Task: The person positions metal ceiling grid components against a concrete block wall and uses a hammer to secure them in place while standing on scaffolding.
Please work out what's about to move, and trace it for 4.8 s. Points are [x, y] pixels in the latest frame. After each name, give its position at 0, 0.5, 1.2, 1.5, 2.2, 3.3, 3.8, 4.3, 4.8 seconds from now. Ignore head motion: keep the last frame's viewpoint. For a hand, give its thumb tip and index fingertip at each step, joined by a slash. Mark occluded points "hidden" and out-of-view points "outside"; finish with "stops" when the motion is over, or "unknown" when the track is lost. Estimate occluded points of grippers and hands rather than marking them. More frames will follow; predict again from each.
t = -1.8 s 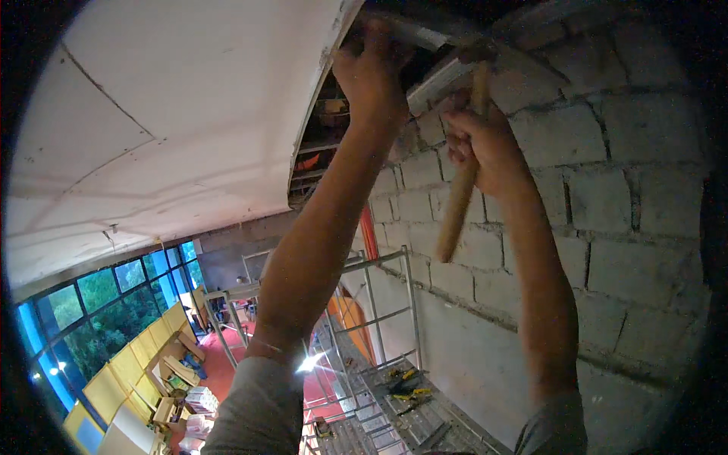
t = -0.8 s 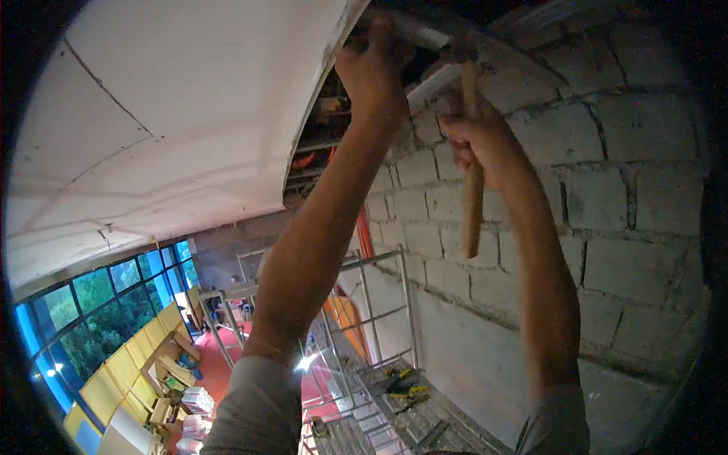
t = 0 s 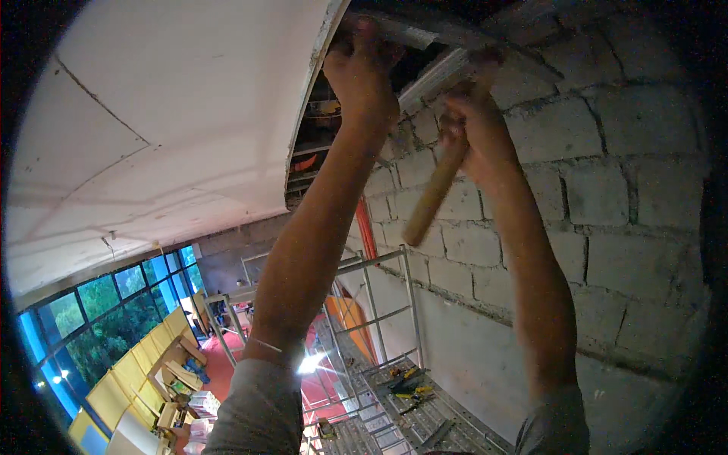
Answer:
claw hammer with wooden handle: [454, 148] [445, 149] [451, 148] [462, 179] [568, 251] [568, 152] [433, 40] [442, 23] [507, 50]
short ribbed metal channel piece: [395, 30] [398, 34] [402, 33] [400, 37] [514, 64] [390, 64] [352, 69] [359, 67] [386, 92]
left hand: [405, 44]/[370, 24] [375, 30]/[379, 34] [376, 26]/[384, 32] [377, 29]/[385, 34] [503, 56]/[504, 75] [364, 66]/[364, 50] [368, 49]/[358, 72] [331, 68]/[337, 47] [372, 86]/[378, 76]
right hand: [441, 95]/[453, 96] [433, 93]/[443, 93] [434, 100]/[446, 103] [423, 158]/[435, 150] [555, 220]/[568, 220] [542, 67]/[532, 74] outside outside outside

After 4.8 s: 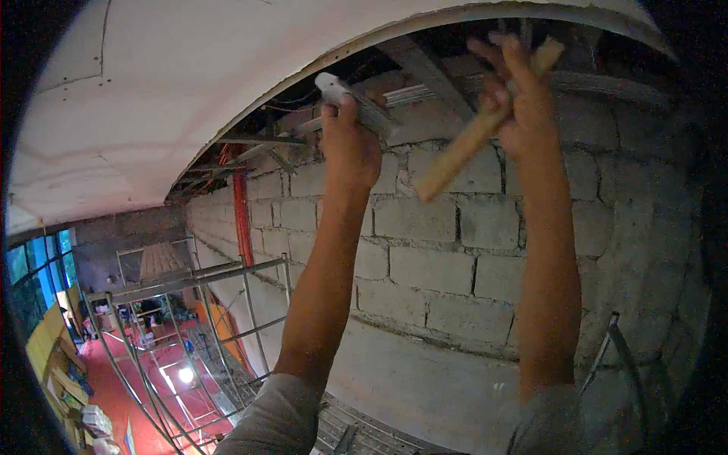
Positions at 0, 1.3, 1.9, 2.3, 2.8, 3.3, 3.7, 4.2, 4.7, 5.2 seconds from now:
claw hammer with wooden handle: [491, 116] [438, 172] [451, 164] [459, 167] [445, 166] [431, 177] [429, 176] [441, 191] [402, 188] [444, 210]
short ribbed metal channel piece: [356, 105] [429, 60] [426, 55] [430, 53] [421, 54] [410, 50] [410, 49] [407, 52] [405, 53] [475, 104]
left hand: [347, 95]/[354, 88] [407, 43]/[406, 48] [409, 40]/[409, 49] [415, 46]/[407, 52] [410, 46]/[401, 49] [401, 46]/[384, 49] [405, 52]/[389, 50] [405, 57]/[393, 49] [400, 45]/[387, 50] [461, 96]/[451, 97]
right hand: [513, 42]/[495, 42] [439, 108]/[437, 109] [453, 108]/[455, 111] [447, 121]/[448, 122] [456, 107]/[456, 109] [444, 109]/[440, 109] [457, 117]/[449, 115] [479, 132]/[463, 124] [428, 108]/[403, 115] [480, 143]/[461, 150]

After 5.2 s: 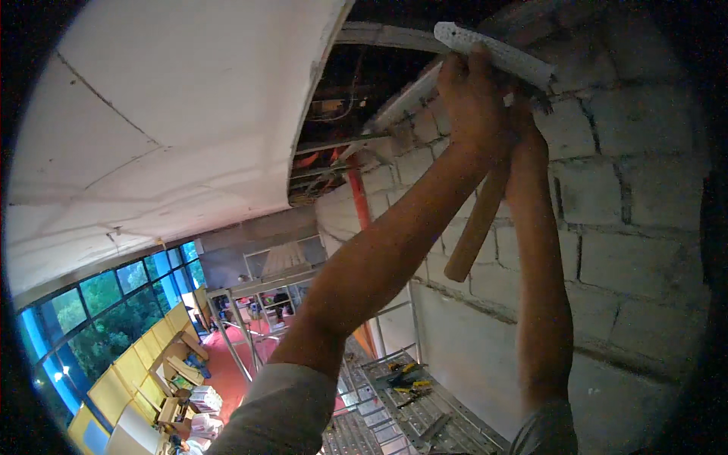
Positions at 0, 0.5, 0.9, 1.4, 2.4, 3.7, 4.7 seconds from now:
claw hammer with wooden handle: [495, 188] [587, 271] [614, 318] hidden hidden hidden hidden
short ribbed metal channel piece: [496, 55] [529, 191] [589, 296] hidden hidden hidden hidden
left hand: [473, 51]/[468, 55] [523, 182]/[519, 192] [587, 312]/[588, 301] outside unknown
right hand: [518, 99]/[501, 113] [590, 225]/[586, 229] [598, 300]/[604, 293] unknown

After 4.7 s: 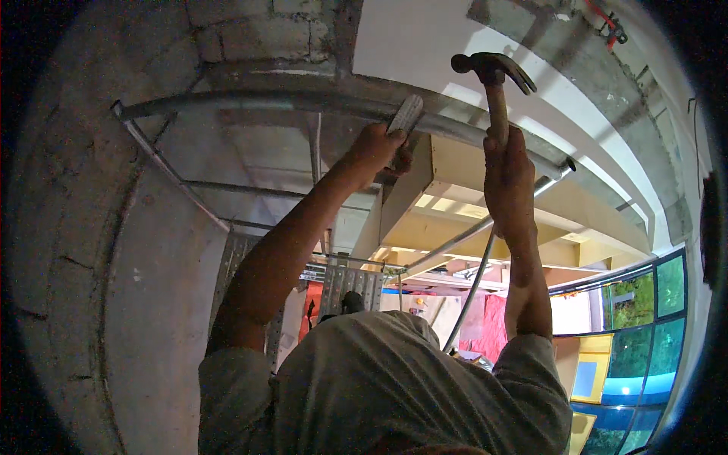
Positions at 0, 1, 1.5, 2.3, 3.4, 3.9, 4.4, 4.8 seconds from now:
claw hammer with wooden handle: [499, 136] [467, 171] [472, 161] [468, 160] [523, 113] [498, 141] [470, 158] [552, 150]
short ribbed metal channel piece: [402, 125] [399, 134] [381, 128] [401, 127] [401, 129] [406, 122] [405, 132] [410, 136]
left hand: [406, 131]/[405, 144] [407, 137]/[401, 144] [390, 123]/[386, 136] [379, 130]/[380, 120] [381, 137]/[380, 128] [387, 135]/[385, 127] [410, 127]/[411, 141] [415, 134]/[415, 148]
right hand: [490, 139]/[498, 139] [462, 166]/[462, 170] [469, 160]/[464, 156] [464, 164]/[468, 164] [506, 125]/[508, 119] [491, 142]/[497, 145] [463, 163]/[468, 164] [538, 164]/[532, 149]

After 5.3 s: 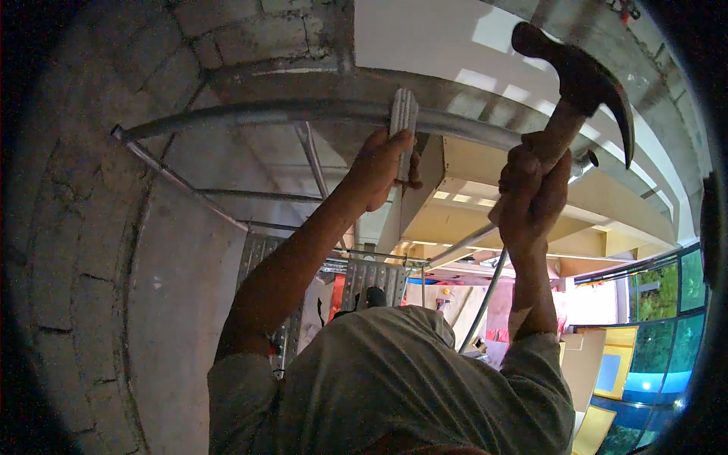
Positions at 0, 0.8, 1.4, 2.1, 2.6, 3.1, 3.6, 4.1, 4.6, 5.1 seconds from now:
claw hammer with wooden handle: [551, 139] [492, 126] [491, 127] [498, 135] [481, 148] [479, 147] [481, 142] [478, 148] [480, 139] [485, 123]
short ribbed metal channel piece: [403, 131] [398, 130] [400, 129] [422, 140] [429, 143] stops
left hand: [409, 133]/[413, 144] [405, 137]/[406, 146] [406, 135]/[407, 143] [424, 140]/[425, 154] [434, 137]/[436, 153] [434, 136]/[440, 150] [431, 132]/[437, 147] [433, 135]/[439, 145] [438, 136]/[441, 133] [435, 136]/[437, 131]
right hand: [507, 155]/[515, 138] [481, 140]/[491, 137] [475, 149]/[489, 143] [489, 148]/[502, 141] [478, 162]/[487, 150] [476, 161]/[488, 152] [478, 156]/[491, 149] [472, 158]/[484, 150] [479, 155]/[491, 149] [482, 136]/[492, 128]

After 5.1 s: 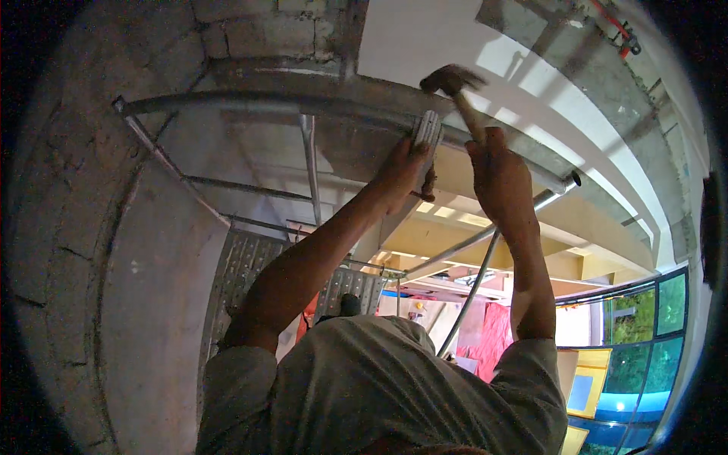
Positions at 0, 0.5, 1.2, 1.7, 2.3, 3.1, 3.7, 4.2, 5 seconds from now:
claw hammer with wooden handle: [479, 136] [491, 140] [489, 176] [373, 188] [221, 238] [92, 139] [76, 243] [62, 339] hidden
short ribbed metal channel piece: [424, 148] [423, 153] [399, 170] [296, 177] [183, 254] hidden hidden hidden hidden
left hand: [430, 145]/[431, 141] [427, 149]/[428, 144] [371, 148]/[416, 167] [304, 207]/[297, 182] [191, 270]/[187, 256] unknown
right hand: [475, 148]/[485, 141] [474, 155]/[487, 151] [472, 170]/[471, 168] [340, 188]/[342, 168] [192, 251]/[202, 238] [66, 147]/[82, 136] [66, 261]/[72, 247] [50, 351]/[57, 347] unknown

